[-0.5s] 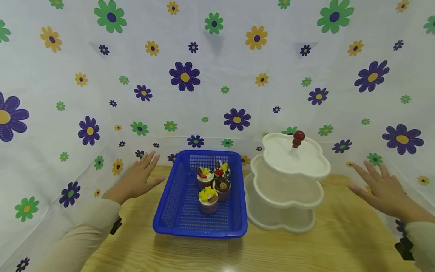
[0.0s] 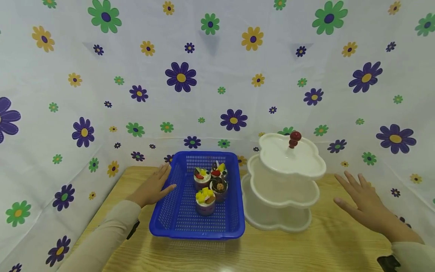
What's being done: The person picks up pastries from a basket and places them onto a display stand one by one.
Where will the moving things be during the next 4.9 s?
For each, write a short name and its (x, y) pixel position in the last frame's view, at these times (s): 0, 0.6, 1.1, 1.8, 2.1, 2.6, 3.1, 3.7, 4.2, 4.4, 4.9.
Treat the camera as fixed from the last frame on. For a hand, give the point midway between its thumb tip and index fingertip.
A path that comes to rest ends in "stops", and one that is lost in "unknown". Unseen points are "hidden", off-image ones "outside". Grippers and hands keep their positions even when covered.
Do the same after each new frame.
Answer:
pastry cup with yellow mango chunks: (205, 201) (205, 201) (205, 201) (205, 201) (205, 200) (205, 200) (204, 200) (203, 202) (202, 202) (201, 202) (195, 203)
right hand: (334, 184) (324, 195) (293, 209) (215, 195) (211, 195) (208, 196) (208, 199) (209, 190) (209, 198) (206, 199) (200, 200)

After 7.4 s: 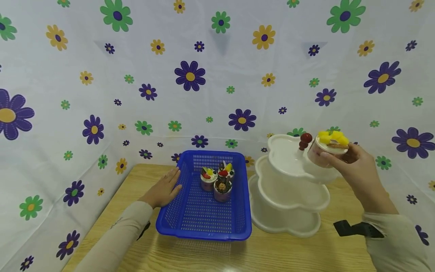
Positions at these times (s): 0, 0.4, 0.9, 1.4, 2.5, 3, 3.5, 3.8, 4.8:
pastry cup with yellow mango chunks: (329, 147) (326, 155) (323, 159) stops
chocolate pastry cup with cookie: (222, 189) (222, 189) (222, 189) (222, 189) (222, 189) (222, 189) (220, 188) (220, 186) (217, 180)
right hand: (327, 146) (326, 154) (323, 158) (323, 156) (264, 144) (226, 166) (223, 180) (224, 184) (220, 179)

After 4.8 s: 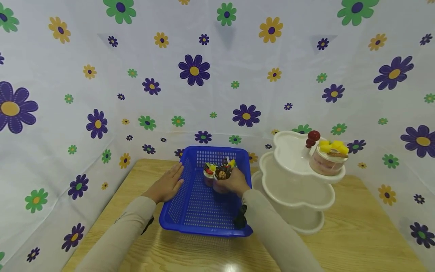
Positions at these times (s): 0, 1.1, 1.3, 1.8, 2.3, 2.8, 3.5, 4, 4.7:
chocolate pastry cup with cookie: (222, 178) (253, 179) (270, 189) (305, 200) (310, 198) (307, 199) (290, 189) stops
right hand: (223, 175) (255, 175) (272, 184) (306, 195) (311, 193) (306, 194) (291, 183) (286, 180) (290, 182)

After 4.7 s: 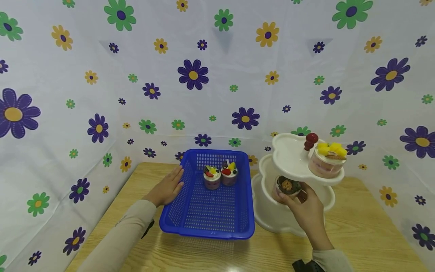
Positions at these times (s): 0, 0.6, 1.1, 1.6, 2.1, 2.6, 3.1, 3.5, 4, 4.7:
cream pastry cup with strawberry and fruit: (212, 178) (212, 178) (212, 178) (212, 178) (212, 176) (210, 177) (208, 176) (205, 178) (206, 178) (208, 169)
right hand: (289, 184) (294, 194) (245, 188) (217, 169) (213, 176) (213, 178) (211, 177) (209, 178) (208, 176) (211, 167)

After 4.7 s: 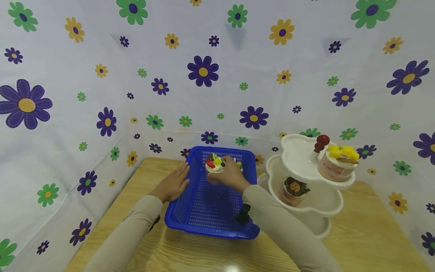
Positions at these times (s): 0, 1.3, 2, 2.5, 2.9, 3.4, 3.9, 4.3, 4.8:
cream pastry cup with strawberry and fruit: (215, 168) (318, 208) (329, 206) (329, 198) (330, 196) (329, 195) stops
right hand: (217, 165) (314, 200) (329, 201) (330, 192) (332, 187) (329, 188) (330, 190) (332, 191) (322, 209)

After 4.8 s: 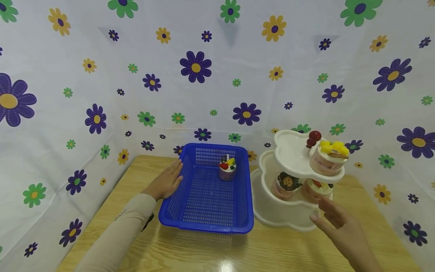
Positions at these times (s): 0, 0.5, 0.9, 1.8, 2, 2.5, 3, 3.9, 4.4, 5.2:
fruit pastry cup with chocolate garnish and white stick: (227, 169) (227, 169) (227, 167) (227, 166) (226, 166) (223, 166) (219, 156) (251, 182) (280, 216) (278, 224)
right hand: (313, 202) (241, 168) (230, 160) (229, 165) (228, 167) (224, 167) (220, 157) (252, 178) (279, 211) (279, 220)

